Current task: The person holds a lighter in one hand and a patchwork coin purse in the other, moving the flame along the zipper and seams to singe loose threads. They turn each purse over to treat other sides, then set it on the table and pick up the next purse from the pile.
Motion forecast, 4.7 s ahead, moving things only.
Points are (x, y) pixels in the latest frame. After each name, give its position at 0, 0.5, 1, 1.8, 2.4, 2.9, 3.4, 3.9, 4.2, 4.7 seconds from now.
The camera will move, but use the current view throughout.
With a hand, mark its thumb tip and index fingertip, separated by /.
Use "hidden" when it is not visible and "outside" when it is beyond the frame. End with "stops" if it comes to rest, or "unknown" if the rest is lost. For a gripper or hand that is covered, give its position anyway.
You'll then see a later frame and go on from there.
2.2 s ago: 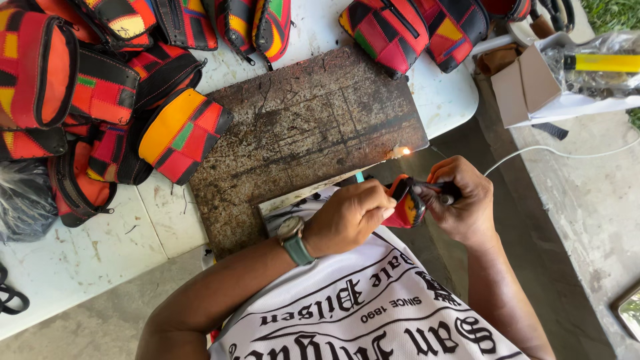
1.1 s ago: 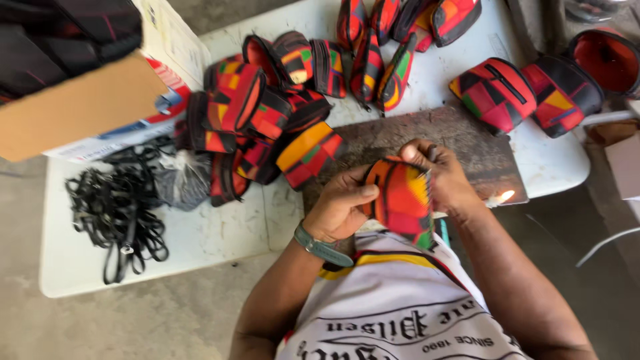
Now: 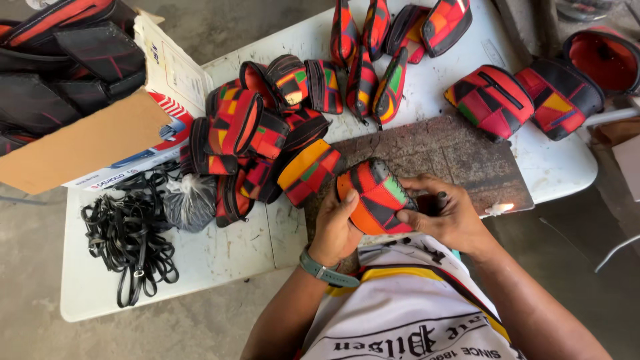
patchwork coin purse with orange band: (376, 197) (374, 190) (412, 223) (484, 267) (486, 264) (490, 269) (490, 267) (492, 278) (448, 229) (435, 235)
dark cylindrical metal tool: (438, 202) (455, 199) (454, 212) (534, 254) (541, 250) (534, 249) (531, 243) (527, 252) (508, 246) (496, 240)
left hand: (351, 194)/(366, 172) (354, 185)/(362, 166) (404, 201)/(417, 194) (490, 241)/(477, 229) (497, 233)/(486, 223) (491, 243)/(476, 229) (490, 239)/(472, 227) (487, 250)/(490, 227) (427, 211)/(412, 170) (410, 225)/(414, 188)
right hand: (403, 216)/(402, 185) (446, 188)/(430, 177) (419, 229)/(435, 179) (499, 244)/(508, 240) (508, 237)/(515, 241) (501, 243)/(507, 240) (499, 237)/(505, 237) (492, 252)/(500, 244) (471, 267)/(480, 222) (469, 259)/(470, 240)

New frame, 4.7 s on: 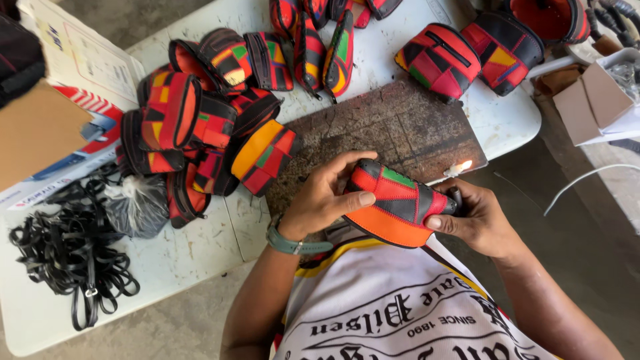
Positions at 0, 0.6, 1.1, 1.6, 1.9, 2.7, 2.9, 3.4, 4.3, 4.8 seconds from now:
patchwork coin purse with orange band: (396, 203) (425, 211) (465, 213) (465, 222) (461, 216) (348, 141) (340, 152) (334, 148) (358, 148) (355, 164)
dark cylindrical metal tool: (454, 198) (488, 200) (530, 216) (534, 217) (528, 203) (505, 298) hidden hidden hidden (392, 157)
left hand: (370, 197)/(370, 158) (408, 192)/(398, 182) (456, 192)/(438, 182) (452, 203)/(433, 193) (448, 210)/(440, 189) (327, 167)/(320, 159) (336, 197)/(331, 175) (329, 178)/(305, 130) (324, 166)/(316, 108) (336, 151)/(328, 108)
right hand: (432, 221)/(430, 202) (462, 212)/(463, 204) (499, 219)/(501, 213) (504, 223)/(505, 210) (492, 214)/(497, 197) (524, 339)/(472, 292) outside outside/(505, 338) (367, 165)/(377, 162) (383, 149)/(365, 163)

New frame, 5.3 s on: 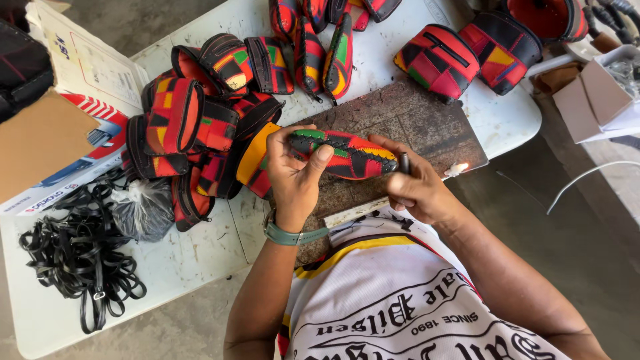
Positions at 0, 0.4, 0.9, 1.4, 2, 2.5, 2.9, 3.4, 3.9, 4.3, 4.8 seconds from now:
patchwork coin purse with orange band: (345, 155) (341, 150) (369, 173) (418, 232) (453, 228) (458, 223) (459, 221) (463, 226) (443, 233) (456, 221) (457, 219)
dark cylindrical metal tool: (404, 165) (407, 170) (420, 179) (464, 194) (496, 202) (496, 196) (497, 191) (501, 194) hidden hidden hidden
left hand: (328, 150)/(304, 130) (308, 140)/(337, 136) (328, 169)/(338, 152) (414, 226)/(411, 187) (452, 201)/(447, 183) (450, 199)/(441, 187) (452, 194)/(442, 184) (453, 203)/(449, 192) (441, 210)/(433, 196) (453, 194)/(446, 188) (456, 189)/(448, 183)
right hand: (389, 179)/(371, 140) (367, 192)/(372, 138) (386, 197)/(387, 157) (456, 201)/(430, 182) (473, 221)/(460, 195) (466, 210)/(461, 188) (469, 206)/(463, 188) (475, 214)/(464, 188) (460, 221)/(452, 197) (471, 210)/(468, 198) (476, 204)/(467, 194)

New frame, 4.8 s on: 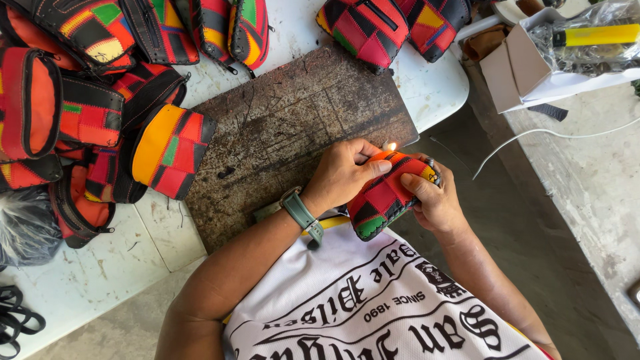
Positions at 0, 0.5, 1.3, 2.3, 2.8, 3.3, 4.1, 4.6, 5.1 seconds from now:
patchwork coin purse with orange band: (390, 194) (394, 200) (315, 204) (392, 198) (395, 190) (393, 188) (313, 171) (287, 175) (282, 171)
left hand: (388, 165)/(381, 158) (387, 175)/(380, 165) (281, 186)/(288, 166) (391, 179)/(384, 173) (398, 170)/(383, 161) (395, 168)/(382, 161) (297, 208)/(267, 144) (281, 201)/(236, 127) (264, 174)/(231, 113)
right hand: (407, 178)/(400, 168) (412, 185)/(400, 166) (334, 209)/(328, 150) (402, 194)/(402, 167) (409, 183)/(406, 161) (409, 178)/(403, 160) (341, 173)/(339, 113) (308, 208)/(310, 123) (306, 216)/(312, 130)

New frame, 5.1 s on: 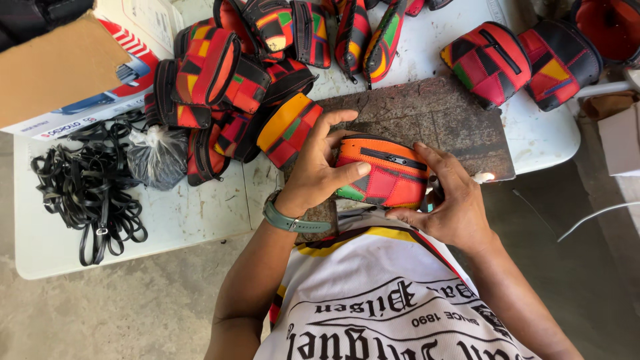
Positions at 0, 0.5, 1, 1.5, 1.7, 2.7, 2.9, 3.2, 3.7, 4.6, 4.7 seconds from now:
patchwork coin purse with orange band: (382, 172) (403, 187) (385, 175) (373, 162) (372, 157) (384, 145) (395, 151) (400, 152) (377, 194) (368, 199) (373, 204)
dark cylindrical metal tool: (430, 198) (444, 206) (444, 202) (442, 192) (440, 187) (423, 196) (422, 194) (424, 194) (416, 172) (408, 189) (422, 194)
left hand: (369, 169)/(356, 114) (390, 188)/(400, 147) (354, 153)/(369, 131) (335, 134)/(350, 116) (327, 127)/(344, 116) (329, 130)/(339, 134) (350, 143)/(352, 151) (354, 147)/(357, 154) (368, 181)/(380, 172) (368, 182)/(361, 171) (371, 187)/(367, 175)
right hand: (388, 218)/(419, 145) (402, 222)/(439, 169) (398, 221)/(432, 161) (399, 214)/(423, 155) (400, 210)/(421, 151) (457, 160)/(405, 181) (454, 156)/(406, 177) (454, 158)/(410, 172) (401, 198)/(393, 163) (389, 187)/(404, 187) (396, 192)/(414, 192)

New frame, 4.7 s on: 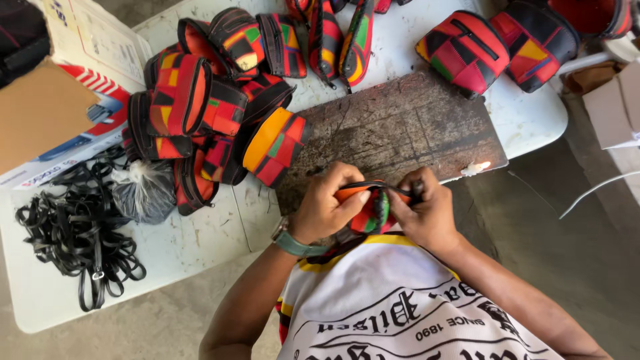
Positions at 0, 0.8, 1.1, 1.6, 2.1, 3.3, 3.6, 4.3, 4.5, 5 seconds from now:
patchwork coin purse with orange band: (368, 207) (408, 223) (410, 232) (454, 225) (459, 225) (468, 219) (467, 212) stops
dark cylindrical metal tool: (415, 190) (453, 210) (449, 210) (549, 207) (517, 215) (547, 205) (553, 198) (553, 192) stops
left hand: (363, 191)/(357, 180) (404, 225)/(402, 224) (405, 237)/(403, 236) (441, 206)/(450, 206) (452, 220)/(458, 217) (453, 198)/(458, 196) (449, 190)/(454, 189) (454, 189)/(459, 187) stops
right hand: (389, 191)/(407, 189) (420, 219)/(425, 206) (422, 216)/(427, 221) (534, 185)/(513, 186) (477, 228)/(479, 202) (577, 175)/(546, 185) (570, 180)/(541, 189) (581, 176)/(551, 185) (578, 177)/(552, 186) (574, 177)/(548, 185)

